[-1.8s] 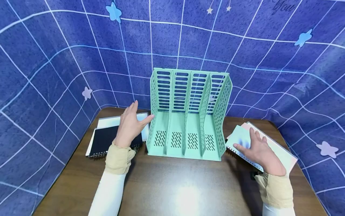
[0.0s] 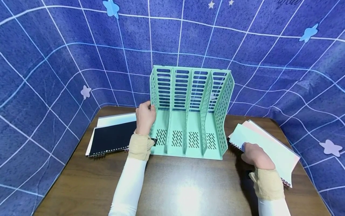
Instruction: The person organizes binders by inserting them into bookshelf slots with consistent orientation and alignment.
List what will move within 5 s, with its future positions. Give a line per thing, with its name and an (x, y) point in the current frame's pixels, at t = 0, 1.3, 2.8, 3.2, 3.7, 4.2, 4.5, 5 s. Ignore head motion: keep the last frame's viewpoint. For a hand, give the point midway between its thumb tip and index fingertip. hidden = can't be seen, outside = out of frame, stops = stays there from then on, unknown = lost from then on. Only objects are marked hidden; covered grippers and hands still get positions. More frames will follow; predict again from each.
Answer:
light blue binder with red rings: (267, 151) (265, 121) (246, 106) (231, 105) (220, 107) (215, 109) stops
right hand: (243, 154) (272, 131) (251, 129) (236, 124) (222, 123) (215, 121) (212, 122) (208, 119)

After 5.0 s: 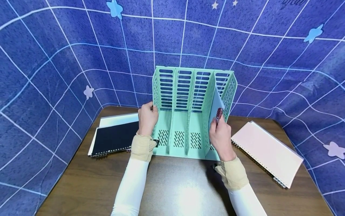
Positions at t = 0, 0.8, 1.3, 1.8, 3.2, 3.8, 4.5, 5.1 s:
right hand: (211, 120) (209, 118) (210, 116) (220, 110) (245, 139) (243, 154) (247, 153) (253, 149)

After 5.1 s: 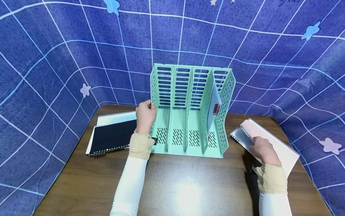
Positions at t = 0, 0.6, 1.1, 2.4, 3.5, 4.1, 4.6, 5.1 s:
pink binder with clear rings: (274, 145) (259, 131) (264, 125) (272, 125) (290, 108) (281, 103) (258, 102) (238, 103)
right hand: (250, 147) (258, 145) (267, 142) (283, 130) (290, 130) (278, 128) (257, 125) (238, 120)

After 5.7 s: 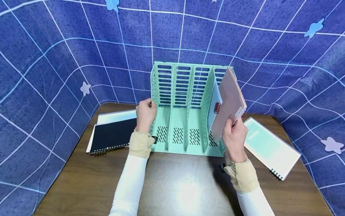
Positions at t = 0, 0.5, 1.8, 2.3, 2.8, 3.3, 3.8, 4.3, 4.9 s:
pink binder with clear rings: (229, 104) (222, 109) (217, 118) stops
right hand: (227, 117) (221, 116) (212, 124) (210, 126) (211, 125) (210, 125) (214, 121) (241, 117) (254, 122)

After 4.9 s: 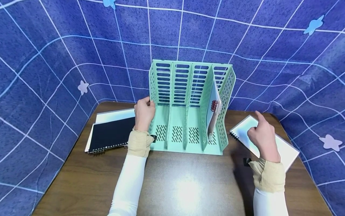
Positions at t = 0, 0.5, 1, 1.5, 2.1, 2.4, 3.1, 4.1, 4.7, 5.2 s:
translucent binder with black rings: (281, 149) (281, 149) (281, 149) (281, 149) (265, 145) (265, 145) (273, 144) (268, 116) (269, 118) (267, 119)
right hand: (253, 120) (242, 128) (236, 135) (234, 140) (235, 140) (237, 140) (246, 138) (263, 130) (266, 127) (269, 125)

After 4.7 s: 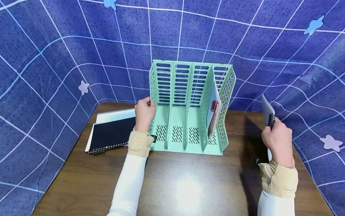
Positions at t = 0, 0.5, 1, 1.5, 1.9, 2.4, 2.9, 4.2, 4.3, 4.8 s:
translucent binder with black rings: (268, 118) (266, 118) (257, 117) (261, 110) (265, 107) (271, 106) (274, 104) (251, 99) (249, 99) (239, 100)
right hand: (267, 127) (269, 125) (267, 123) (272, 122) (278, 123) (284, 128) (285, 129) (258, 119) (255, 118) (245, 116)

